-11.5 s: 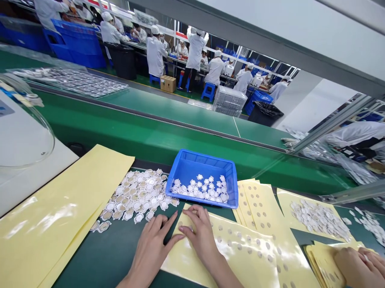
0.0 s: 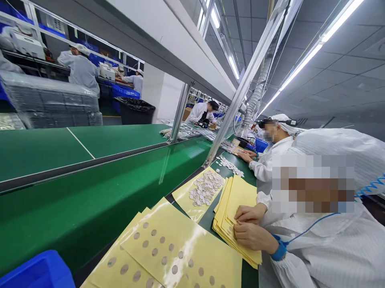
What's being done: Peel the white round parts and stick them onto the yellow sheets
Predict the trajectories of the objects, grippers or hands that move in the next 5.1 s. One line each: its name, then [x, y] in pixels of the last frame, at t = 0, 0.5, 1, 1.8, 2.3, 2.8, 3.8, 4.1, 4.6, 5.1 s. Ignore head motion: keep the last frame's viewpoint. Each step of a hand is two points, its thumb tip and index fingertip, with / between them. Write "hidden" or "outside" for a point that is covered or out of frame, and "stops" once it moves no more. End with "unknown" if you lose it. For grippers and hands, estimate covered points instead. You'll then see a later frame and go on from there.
yellow backing sheet with round stickers: [177, 256] [177, 256] [177, 256] outside outside outside outside stops

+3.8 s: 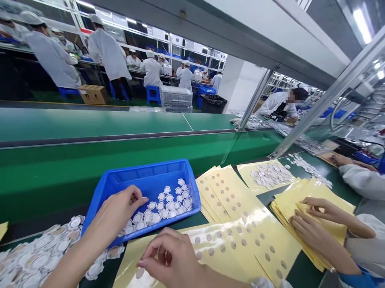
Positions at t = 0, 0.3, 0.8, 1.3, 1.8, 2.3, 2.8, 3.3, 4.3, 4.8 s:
white round plastic part: hidden [147, 190] [143, 197] [143, 198] [144, 198] [144, 199] [144, 198] [145, 199] [140, 201] [41, 263]
round tan sticker: hidden [147, 195] [144, 197] [143, 197] [144, 198] [143, 198] [143, 198] [144, 198] [141, 200] [41, 263]
left hand: [149, 195]/[140, 201] [144, 187]/[144, 190] [138, 196]/[143, 198] [140, 196]/[142, 200] [138, 197]/[142, 199] [140, 196]/[144, 200] [141, 196]/[144, 199] [141, 198]/[144, 200] [140, 196]/[144, 203] unknown
right hand: [136, 265]/[143, 262] [146, 190]/[154, 199] [141, 189]/[153, 201] [140, 191]/[154, 200] [140, 190]/[154, 200] [139, 190]/[153, 201] [143, 191]/[154, 202] [142, 192]/[152, 201] [142, 193]/[145, 212] [149, 199]/[141, 209]

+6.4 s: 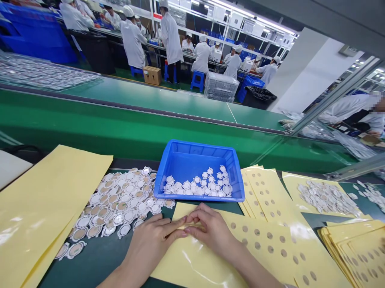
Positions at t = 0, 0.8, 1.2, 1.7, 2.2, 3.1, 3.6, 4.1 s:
round tan sticker: hidden hidden hidden [187, 224] [190, 221] [193, 214] stops
left hand: [184, 229]/[184, 221] [187, 231]/[186, 219] [188, 229]/[186, 219] [189, 181]/[189, 182] [202, 175]/[200, 177] [194, 222]/[193, 211] stops
right hand: [187, 229]/[185, 225] [187, 229]/[188, 226] [187, 228]/[188, 227] [187, 225]/[188, 225] [188, 222]/[191, 222] [191, 213]/[195, 219] stops

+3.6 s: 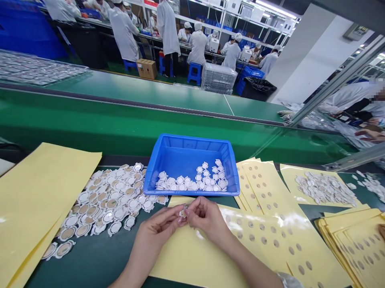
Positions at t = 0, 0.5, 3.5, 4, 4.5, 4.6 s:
left hand: [184, 220]/[185, 207] [184, 220]/[184, 208] [115, 206]/[120, 193] [125, 228]/[135, 219] [193, 225]/[190, 203] [194, 225]/[191, 204]

